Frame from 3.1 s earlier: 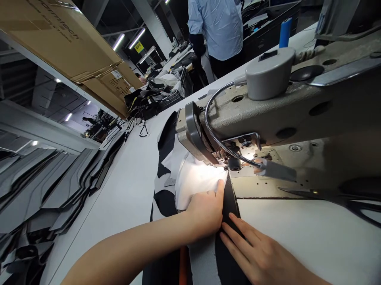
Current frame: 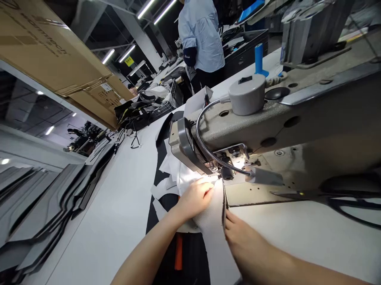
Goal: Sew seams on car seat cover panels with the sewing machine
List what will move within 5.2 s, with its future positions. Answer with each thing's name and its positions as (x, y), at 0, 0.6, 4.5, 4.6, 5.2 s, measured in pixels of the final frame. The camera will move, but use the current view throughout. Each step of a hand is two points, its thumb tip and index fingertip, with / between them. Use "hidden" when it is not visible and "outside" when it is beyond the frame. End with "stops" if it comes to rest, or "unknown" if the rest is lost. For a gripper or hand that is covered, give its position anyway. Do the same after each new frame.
black and grey car seat cover with orange stripe: (188, 214) (182, 204) (179, 194) (182, 197) (187, 191)
left hand: (210, 188)/(208, 199) (213, 187)/(219, 196) (208, 194)/(211, 196) (209, 193)/(211, 193) (209, 188)/(212, 185)
right hand: (214, 243)/(206, 241) (233, 219)/(213, 214) (230, 219)/(228, 221) (233, 218)/(224, 216) (223, 222)/(208, 200)

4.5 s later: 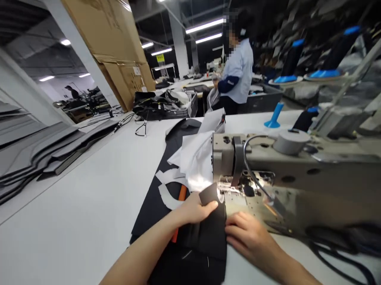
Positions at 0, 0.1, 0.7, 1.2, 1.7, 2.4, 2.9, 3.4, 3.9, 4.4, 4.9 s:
black and grey car seat cover with orange stripe: (186, 194) (187, 198) (195, 194) (196, 193) (194, 191) (190, 194) (190, 189) (188, 188) (190, 181) (190, 170) (189, 164)
left hand: (216, 204)/(215, 206) (216, 203)/(215, 204) (219, 198)/(218, 197) (221, 202)/(221, 204) (221, 210)/(221, 215) (228, 207)/(229, 207) (226, 212)/(229, 213) (221, 209)/(233, 211) (220, 208)/(227, 210) (218, 207)/(223, 208) (219, 205)/(222, 205)
right hand: (230, 233)/(226, 234) (232, 232)/(223, 228) (218, 235)/(210, 210) (213, 226)/(206, 207) (233, 250)/(226, 254) (225, 251)/(211, 245) (197, 250)/(189, 234) (205, 247)/(195, 229) (209, 243)/(194, 227) (176, 275)/(181, 226) (184, 254)/(183, 218)

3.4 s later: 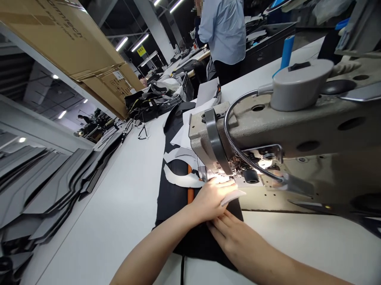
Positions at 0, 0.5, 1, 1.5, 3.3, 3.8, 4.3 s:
black and grey car seat cover with orange stripe: (189, 182) (190, 174) (188, 162) (187, 156) (169, 155) (166, 157) (166, 155)
left hand: (230, 197)/(244, 195) (228, 196)/(237, 196) (226, 195)/(233, 193) (228, 192)/(232, 190) (177, 175)/(176, 163) (167, 179)/(165, 169) (167, 179)/(165, 169)
right hand: (219, 240)/(206, 223) (223, 235)/(204, 220) (194, 270)/(193, 221) (200, 247)/(194, 212) unknown

